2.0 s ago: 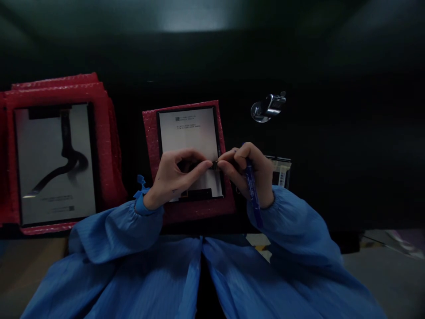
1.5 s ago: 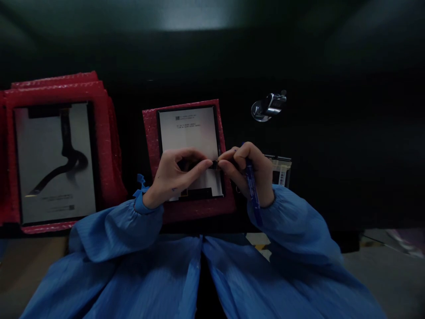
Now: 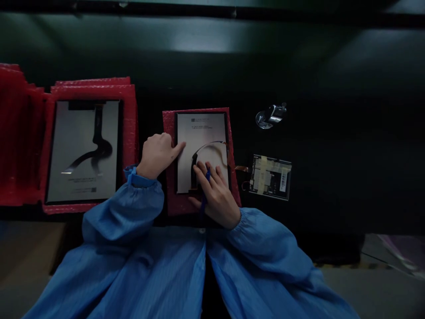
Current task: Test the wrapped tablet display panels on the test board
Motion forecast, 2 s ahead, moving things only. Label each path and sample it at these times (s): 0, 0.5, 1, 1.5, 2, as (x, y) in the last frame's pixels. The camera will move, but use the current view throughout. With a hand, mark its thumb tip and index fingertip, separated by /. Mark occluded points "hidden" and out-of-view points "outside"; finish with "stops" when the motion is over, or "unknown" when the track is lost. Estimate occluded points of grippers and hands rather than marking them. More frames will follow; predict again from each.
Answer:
tablet display panel: (203, 152) (203, 136) (203, 112) (191, 140) (211, 145)
blue pen: (206, 189) (245, 203) (306, 224) (295, 180) (300, 195)
orange test ribbon cable: (240, 168) (244, 168) (249, 168) (254, 168) (254, 168)
left hand: (185, 143)/(172, 151) (209, 134)/(202, 153) (167, 109)/(185, 112) (159, 115)/(163, 117) (174, 131)/(182, 132)

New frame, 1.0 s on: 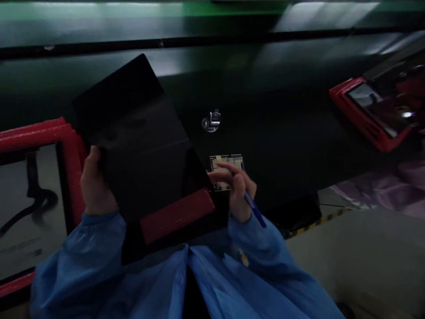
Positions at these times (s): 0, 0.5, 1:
tablet display panel: (141, 137) (145, 162) (164, 162)
blue pen: (253, 207) (245, 170) (238, 186)
left hand: (99, 145)/(121, 143) (100, 150)/(106, 150) (123, 160)/(129, 159)
right hand: (229, 175)/(215, 164) (234, 160)/(230, 158) (217, 172)/(220, 157)

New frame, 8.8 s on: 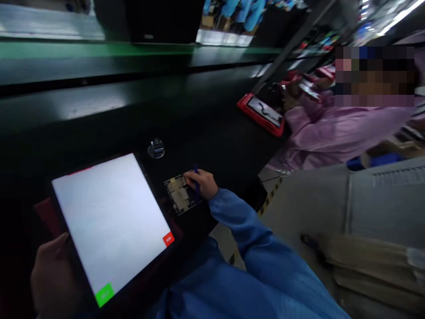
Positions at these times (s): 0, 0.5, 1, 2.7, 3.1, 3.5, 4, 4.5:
tablet display panel: hidden hidden (91, 298) (118, 228) (118, 228) (118, 228) (97, 242) outside
red bubble wrap sleeve: (48, 215) (48, 215) (48, 215) (48, 215) (48, 215) (48, 215) (106, 231) outside
blue pen: (197, 183) (186, 212) (181, 198) (157, 211) (168, 187) (165, 192) (166, 192) (160, 197)
orange test ribbon cable: hidden hidden hidden hidden (155, 198) (153, 202) (153, 204) (145, 209)
right hand: (186, 178)/(182, 178) (156, 209)/(155, 196) (148, 204)/(145, 187) (130, 220)/(150, 209) (146, 184)/(157, 180) (143, 190)/(152, 187) (145, 191)/(153, 188) (138, 195)/(139, 189)

